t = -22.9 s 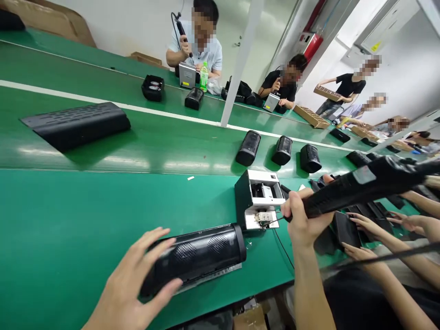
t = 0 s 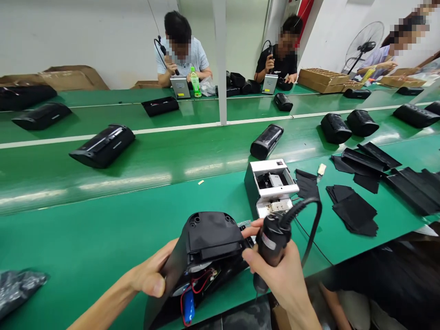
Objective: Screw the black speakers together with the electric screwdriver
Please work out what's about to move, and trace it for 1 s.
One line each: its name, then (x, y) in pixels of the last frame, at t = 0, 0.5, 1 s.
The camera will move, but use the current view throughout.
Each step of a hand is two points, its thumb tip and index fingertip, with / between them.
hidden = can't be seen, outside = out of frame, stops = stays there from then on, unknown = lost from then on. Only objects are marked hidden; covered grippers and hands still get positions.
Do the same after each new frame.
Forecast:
black speaker housing: (203, 264) (207, 273) (207, 271)
left hand: (155, 298)/(217, 241) (193, 246)/(221, 253) (190, 228)/(200, 219)

